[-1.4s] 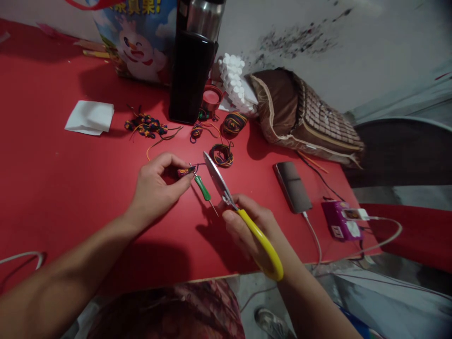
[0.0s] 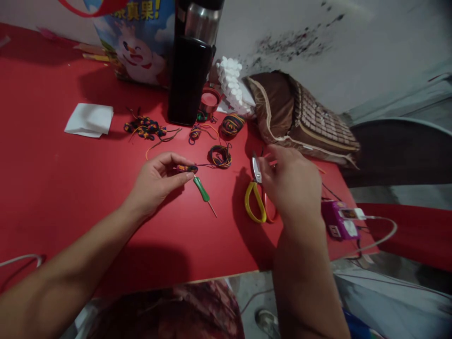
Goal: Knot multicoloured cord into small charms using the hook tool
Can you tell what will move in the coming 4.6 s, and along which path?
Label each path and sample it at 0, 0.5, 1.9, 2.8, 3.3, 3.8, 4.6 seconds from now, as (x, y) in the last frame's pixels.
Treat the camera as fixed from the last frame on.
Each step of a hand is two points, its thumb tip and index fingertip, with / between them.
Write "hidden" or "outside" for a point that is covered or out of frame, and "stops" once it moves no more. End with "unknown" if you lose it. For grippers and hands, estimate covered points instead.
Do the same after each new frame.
knotted multicoloured cord charm: (185, 169) (186, 171) (189, 174) (187, 172) (189, 174) (188, 172) (194, 173)
left hand: (196, 175)/(189, 167) (196, 177)/(202, 166) (187, 172)/(191, 168) (189, 169)/(186, 173) (188, 170)/(186, 175) (183, 168)/(185, 170) (199, 172)/(190, 173)
right hand: (252, 156)/(257, 154) (189, 171)/(196, 168) (193, 177)/(198, 179) (195, 178)/(193, 178) (211, 157)/(215, 161) (217, 153)/(211, 152) (196, 178)/(200, 171)

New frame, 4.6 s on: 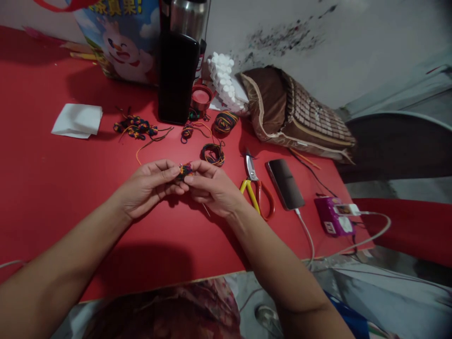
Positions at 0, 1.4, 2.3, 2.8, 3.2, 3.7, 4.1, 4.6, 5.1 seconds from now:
knotted multicoloured cord charm: (183, 172) (180, 173) (177, 182) (179, 182) (179, 187) (181, 186) (185, 181) (187, 181) (183, 179)
left hand: (187, 172)/(179, 173) (189, 174)/(177, 167) (188, 174)/(183, 171) (192, 181)/(185, 179) (191, 180)/(183, 181) (187, 187)/(184, 184) (192, 183)/(187, 180) (194, 180)/(190, 179) (190, 174)/(185, 176)
right hand: (184, 178)/(190, 170) (175, 187)/(180, 190) (180, 174)/(182, 179) (186, 170)/(182, 178) (182, 178)/(186, 170) (189, 174)/(193, 185) (192, 164)/(200, 176) (196, 164)/(202, 177) (245, 186)/(254, 181)

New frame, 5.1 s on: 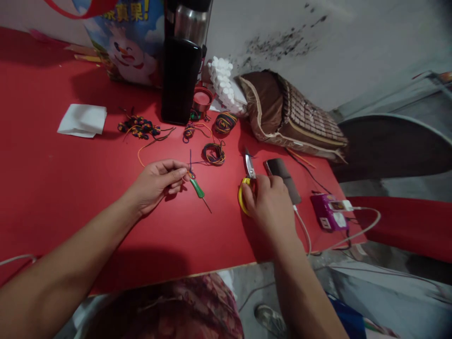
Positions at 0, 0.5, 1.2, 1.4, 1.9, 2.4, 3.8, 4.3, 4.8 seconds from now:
yellow and red handled scissors: (251, 179) (258, 189) (243, 208) (232, 205) (223, 208) (224, 207) (251, 187) stops
knotted multicoloured cord charm: (186, 176) (185, 177) (185, 177) (179, 175) (175, 176) (176, 177) (153, 167) (158, 159) (164, 161)
left hand: (194, 170)/(189, 173) (192, 174)/(184, 173) (190, 173)/(185, 171) (193, 176)/(184, 164) (193, 182)/(189, 162) (194, 180)/(188, 161) (159, 145)/(153, 146) (167, 150)/(163, 151) (171, 156)/(172, 155)
right hand: (245, 183)/(253, 179) (260, 205)/(266, 191) (226, 220)/(240, 201) (217, 216)/(229, 199) (206, 222)/(218, 199) (209, 220)/(220, 201) (180, 164)/(177, 168) (186, 154)/(187, 156) (274, 138)/(272, 138)

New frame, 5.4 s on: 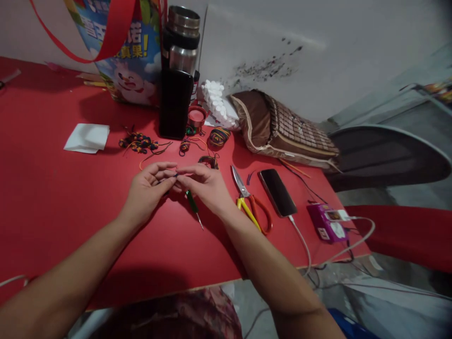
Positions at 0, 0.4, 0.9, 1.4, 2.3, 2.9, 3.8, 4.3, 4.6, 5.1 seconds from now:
knotted multicoloured cord charm: (174, 178) (173, 188) (179, 186) (177, 189) (170, 199) (165, 203) (177, 180) (170, 188) (174, 189) (178, 181)
left hand: (179, 178)/(174, 166) (181, 174)/(184, 175) (186, 183)/(183, 180) (185, 183)/(181, 184) (188, 185)/(179, 186) (182, 185)/(176, 191) (169, 163)/(185, 157) (162, 163)/(155, 163) (164, 166)/(158, 163) (179, 180)/(174, 165)
right hand: (175, 176)/(174, 173) (182, 175)/(185, 179) (184, 179)/(186, 185) (183, 179)/(187, 185) (180, 181)/(186, 184) (179, 180)/(185, 184) (175, 183)/(179, 183) (173, 197)/(173, 185) (174, 193)/(177, 190) (180, 181)/(181, 183)

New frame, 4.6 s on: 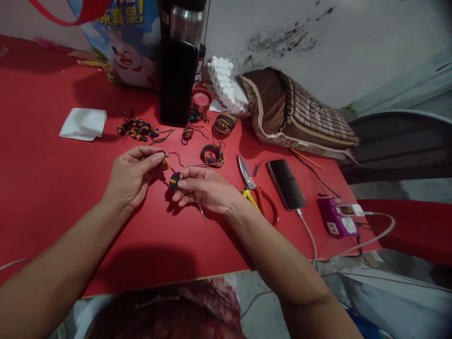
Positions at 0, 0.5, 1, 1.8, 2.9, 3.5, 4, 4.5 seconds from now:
knotted multicoloured cord charm: (175, 180) (180, 171) (179, 172) (179, 174) (161, 160) (130, 155) (125, 143) (125, 143)
left hand: (165, 155)/(158, 151) (181, 170)/(176, 154) (182, 173)/(176, 155) (178, 171)/(179, 156) (165, 159)/(162, 152) (131, 156)/(138, 153) (106, 127)/(107, 119) (142, 152)/(145, 141)
right hand: (176, 184)/(179, 180) (182, 171)/(184, 173) (180, 175)/(182, 176) (183, 170)/(186, 176) (197, 155)/(194, 156) (194, 159)/(192, 160) (191, 160)/(190, 162) (189, 177)/(191, 166)

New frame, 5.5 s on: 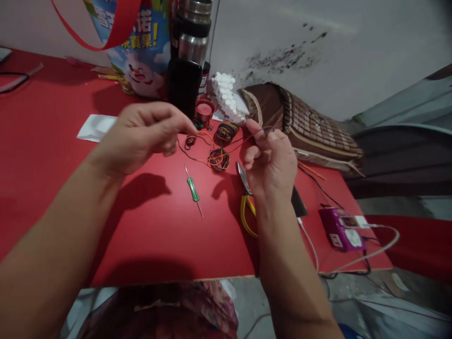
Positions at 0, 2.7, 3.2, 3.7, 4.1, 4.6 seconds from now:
loose coil of multicoloured cord: (219, 160) (243, 156) (222, 156) (222, 160) (222, 163) (226, 158)
right hand: (262, 131)/(264, 138) (247, 148)/(250, 158) (234, 155)/(238, 156) (233, 156)/(226, 148) (174, 173)/(174, 180) (200, 157)/(196, 157)

